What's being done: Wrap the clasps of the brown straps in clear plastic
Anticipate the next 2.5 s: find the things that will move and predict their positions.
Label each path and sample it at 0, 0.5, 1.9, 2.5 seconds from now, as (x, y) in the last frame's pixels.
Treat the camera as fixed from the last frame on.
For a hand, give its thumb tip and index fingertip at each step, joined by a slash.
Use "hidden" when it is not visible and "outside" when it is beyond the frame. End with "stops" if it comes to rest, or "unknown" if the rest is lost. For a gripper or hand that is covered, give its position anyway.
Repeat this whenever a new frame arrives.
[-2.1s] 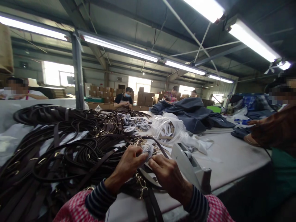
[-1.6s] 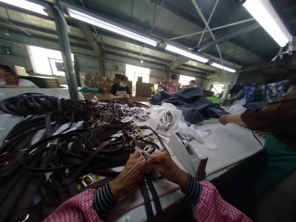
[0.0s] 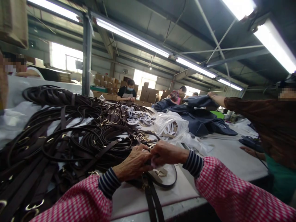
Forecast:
small clear plastic sleeve: (153, 162) (152, 154) (154, 160) (155, 151)
piece of clear tape: hidden hidden (205, 167) (212, 177)
left hand: (152, 168)/(155, 164) (154, 156)/(149, 160) (155, 162)/(152, 161) (154, 152)/(151, 151)
right hand: (155, 161)/(156, 164) (158, 158)/(154, 158) (208, 168)/(211, 171) (213, 178)/(218, 187)

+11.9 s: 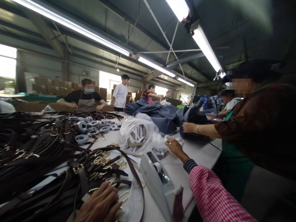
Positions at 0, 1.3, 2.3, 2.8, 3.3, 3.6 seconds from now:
bunch of translucent plastic sleeves: (163, 145) (170, 147) (154, 145) (154, 141) (154, 136) (158, 130)
clear plastic sleeve: hidden hidden (88, 143) (61, 133) (34, 123) (21, 124)
right hand: (166, 143)/(166, 143) (153, 143)/(153, 145) (145, 142)/(143, 138) (145, 143)/(149, 138) (157, 136)/(159, 133) (162, 122)/(165, 121)

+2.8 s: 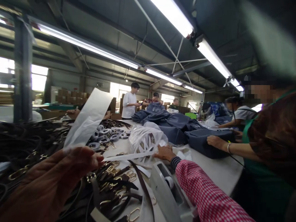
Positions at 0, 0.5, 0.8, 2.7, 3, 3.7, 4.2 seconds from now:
bunch of translucent plastic sleeves: (164, 152) (164, 147) (168, 140) hidden (130, 164) (133, 161) (134, 163)
clear plastic sleeve: (86, 143) (66, 133) (59, 134) hidden hidden hidden hidden
right hand: (155, 154)/(158, 148) (167, 146)/(169, 143) (171, 131)/(174, 130) unknown

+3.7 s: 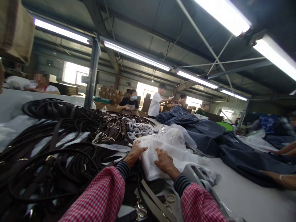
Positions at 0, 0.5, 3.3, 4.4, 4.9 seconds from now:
bunch of translucent plastic sleeves: (164, 155) (165, 158) (157, 162) stops
right hand: (157, 161)/(155, 152) (149, 155)/(150, 157) unknown

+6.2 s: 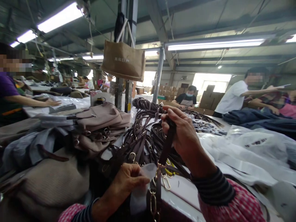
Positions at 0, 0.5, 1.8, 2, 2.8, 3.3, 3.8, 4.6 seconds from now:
clear plastic sleeve: (142, 188) (144, 190) (139, 178) (136, 184) (135, 185) (145, 180) (148, 180) (145, 170)
brown strap with gold clasp and ring: (166, 145) (160, 142) (154, 157) (152, 160) (152, 143) (157, 160) (157, 158) (158, 149)
left hand: (152, 179)/(145, 182) (153, 181)/(146, 184) (150, 162)/(148, 169) (145, 170)/(143, 176) (143, 175)/(144, 174) (149, 176)/(150, 178) (153, 171)/(153, 174) (150, 158)/(151, 169)
right hand: (167, 109)/(164, 108) (163, 107)/(161, 105) (159, 146)/(158, 143) (162, 146)/(161, 151) (147, 143)/(147, 143) (162, 142)/(154, 151) (158, 140)/(153, 141) (162, 131)/(152, 138)

